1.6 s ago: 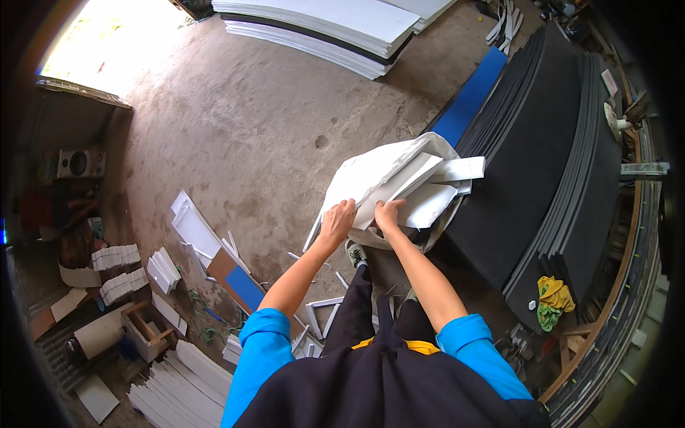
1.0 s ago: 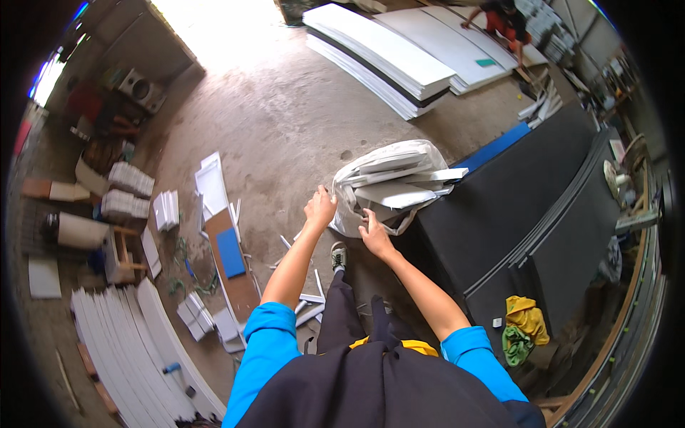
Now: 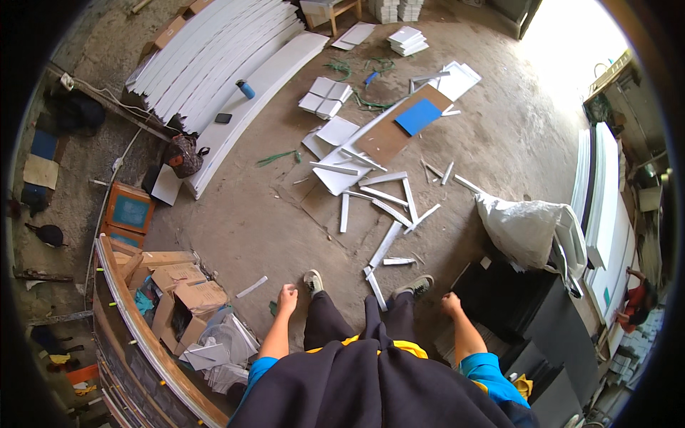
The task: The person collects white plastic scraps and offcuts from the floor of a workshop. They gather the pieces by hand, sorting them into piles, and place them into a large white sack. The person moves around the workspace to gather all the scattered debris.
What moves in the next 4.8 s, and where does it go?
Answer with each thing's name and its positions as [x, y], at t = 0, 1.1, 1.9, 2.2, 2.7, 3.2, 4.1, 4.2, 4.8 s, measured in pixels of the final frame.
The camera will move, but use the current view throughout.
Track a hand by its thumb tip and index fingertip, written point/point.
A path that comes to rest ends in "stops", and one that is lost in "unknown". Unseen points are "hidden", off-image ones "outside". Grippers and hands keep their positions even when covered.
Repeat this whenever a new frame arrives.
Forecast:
square white panels: [332, 136] [332, 136] [332, 136] [332, 136] [333, 135] [312, 132] [375, 213] [391, 244] [501, 330]
left hand: [296, 290]/[291, 286] [252, 182]/[253, 179] [301, 141]/[302, 137] [311, 147]/[306, 137] [308, 138]/[308, 141] [290, 129]/[292, 132] [366, 183]/[374, 177] [388, 213]/[396, 203] [493, 251]/[495, 240]
right hand: [444, 297]/[444, 295] [357, 230]/[360, 232] [336, 149]/[344, 151] [337, 146]/[348, 148] [336, 145]/[346, 151] [318, 152]/[325, 153] [380, 243]/[399, 251] [392, 278]/[412, 287] [495, 354]/[497, 365]

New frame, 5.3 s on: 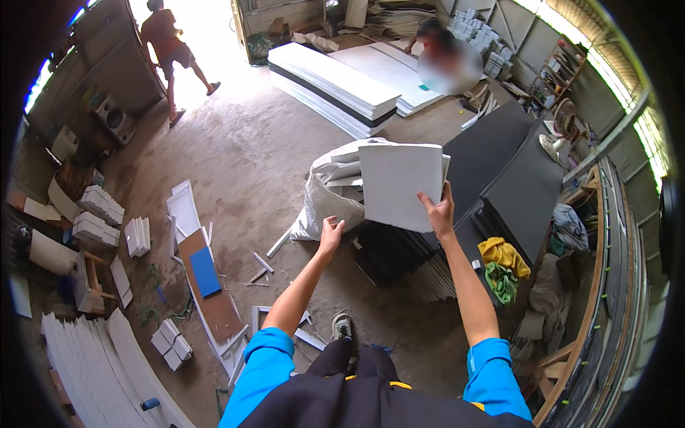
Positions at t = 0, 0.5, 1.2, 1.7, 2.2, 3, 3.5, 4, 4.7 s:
large white sack: [330, 198] [345, 197] [351, 209] [342, 198] stops
square white panels: [402, 186] [366, 169] [356, 186] hidden hidden hidden hidden hidden hidden
bundle of white plastic strips: [268, 319] [268, 319] [268, 319] [268, 319] [268, 319] [268, 319] [268, 319] [271, 330] [280, 336]
left hand: [344, 221]/[336, 217] [333, 208]/[323, 211] [336, 212]/[334, 218] [317, 220]/[316, 228] [257, 338]/[254, 337] [277, 413]/[273, 411] [283, 375]/[281, 366] [271, 346]/[262, 344] [273, 353]/[265, 345]
right hand: [421, 194]/[433, 184] [395, 171]/[388, 165] [349, 186]/[338, 180] [349, 186]/[346, 172] [353, 295]/[350, 295] [330, 362]/[331, 357] [317, 349]/[316, 339] [295, 328]/[288, 320] [299, 340]/[284, 327]

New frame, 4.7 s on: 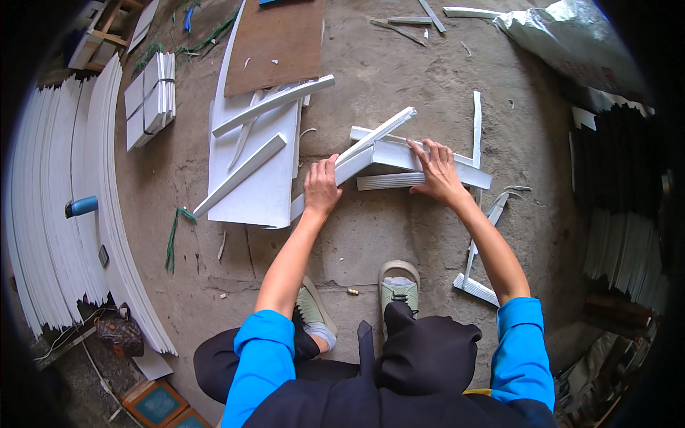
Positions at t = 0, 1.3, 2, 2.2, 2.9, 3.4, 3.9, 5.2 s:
bundle of white plastic strips: [385, 153] [399, 111] [431, 150] [426, 152] [484, 229] [468, 207] [388, 131] [249, 176]
short wide white strip: [478, 290] [478, 290] [478, 290] [478, 290] [478, 290] [492, 297] [432, 145] [275, 162]
left hand: [338, 183]/[335, 155] [387, 123]/[376, 116] [448, 182]/[422, 137] [438, 184]/[419, 143] [482, 249]/[480, 220] [469, 223]/[465, 200] [397, 145]/[392, 132] [237, 192]/[261, 173]
right hand: [415, 186]/[414, 138] [414, 115]/[424, 99] [475, 138]/[442, 124] [460, 143]/[437, 135] [502, 261]/[507, 251] [479, 289]/[493, 274] [453, 103]/[435, 96] [267, 146]/[273, 134]

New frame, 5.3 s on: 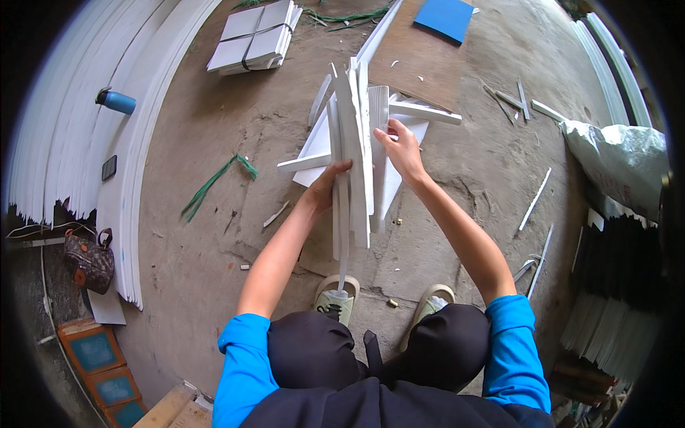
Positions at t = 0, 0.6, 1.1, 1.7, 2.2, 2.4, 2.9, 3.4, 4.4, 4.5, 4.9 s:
bundle of white plastic strips: [353, 158] [283, 163] [284, 160] [395, 97] hidden hidden hidden hidden hidden hidden hidden
short wide white strip: [379, 150] [302, 152] [304, 147] hidden hidden hidden hidden hidden hidden hidden hidden
pair of long white strips: [316, 162] [316, 162] [387, 153] [441, 14] hidden hidden hidden hidden hidden hidden hidden
left hand: [351, 162]/[368, 165] [273, 155]/[298, 157] [274, 151]/[300, 153] [394, 102]/[393, 107] unknown
right hand: [379, 130]/[381, 124] [372, 153]/[366, 103] [376, 151]/[363, 137] [410, 73]/[412, 68] unknown

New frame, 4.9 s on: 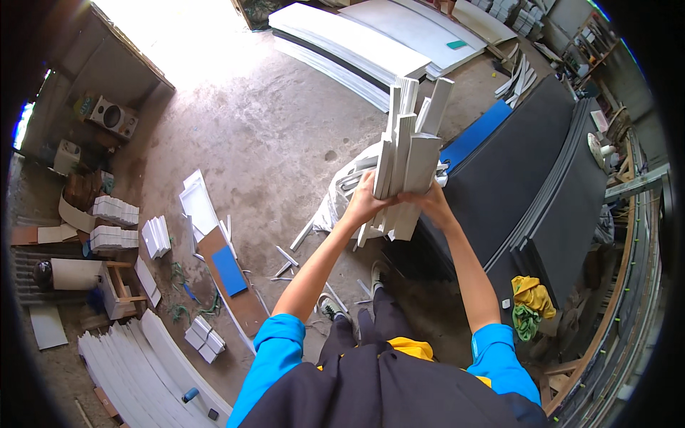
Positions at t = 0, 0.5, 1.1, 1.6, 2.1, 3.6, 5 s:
bundle of white plastic strips: [405, 166] [424, 157] [431, 176] [406, 183] [407, 182] [397, 180] hidden
left hand: [401, 198]/[389, 167] [413, 180]/[402, 154] [399, 204]/[403, 172] [375, 218]/[371, 195] [378, 210]/[375, 198] [305, 278]/[292, 265] [224, 311]/[223, 314]
right hand: [404, 195]/[409, 172] [415, 178]/[418, 169] [407, 192]/[425, 186] [397, 183]/[413, 186] [424, 183]/[451, 184] [373, 243]/[368, 231] [221, 179]/[225, 178]

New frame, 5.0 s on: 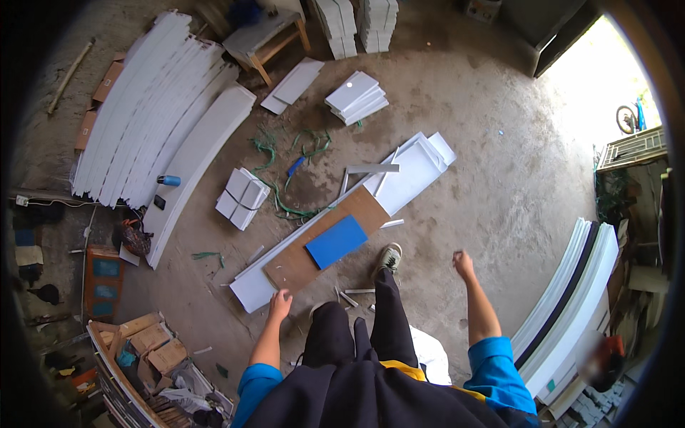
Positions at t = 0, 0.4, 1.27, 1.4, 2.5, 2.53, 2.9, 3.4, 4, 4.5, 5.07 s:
large white sack: [430, 356] [430, 356] [430, 356] [430, 356] [430, 356] [430, 356] [430, 356] [407, 372] [395, 369] stops
L-shaped white strip: [366, 169] [366, 169] [377, 158] [382, 149] [574, 342] [561, 369] outside outside outside stops
thin white strip: [386, 172] [386, 172] [391, 162] [388, 158] hidden hidden hidden hidden hidden hidden hidden
left hand: [292, 296]/[287, 290] [339, 224]/[335, 220] [383, 188]/[379, 184] [383, 184]/[379, 182] [548, 288]/[555, 285] [548, 304]/[554, 303] [488, 406]/[491, 407] [450, 422]/[455, 417] [452, 424]/[454, 420] stops
right hand: [454, 254]/[455, 255] [426, 185]/[428, 183] [396, 176]/[400, 168] [399, 174]/[405, 168] [524, 345]/[531, 347] [518, 362]/[524, 367] outside outside outside outside [447, 427]/outside

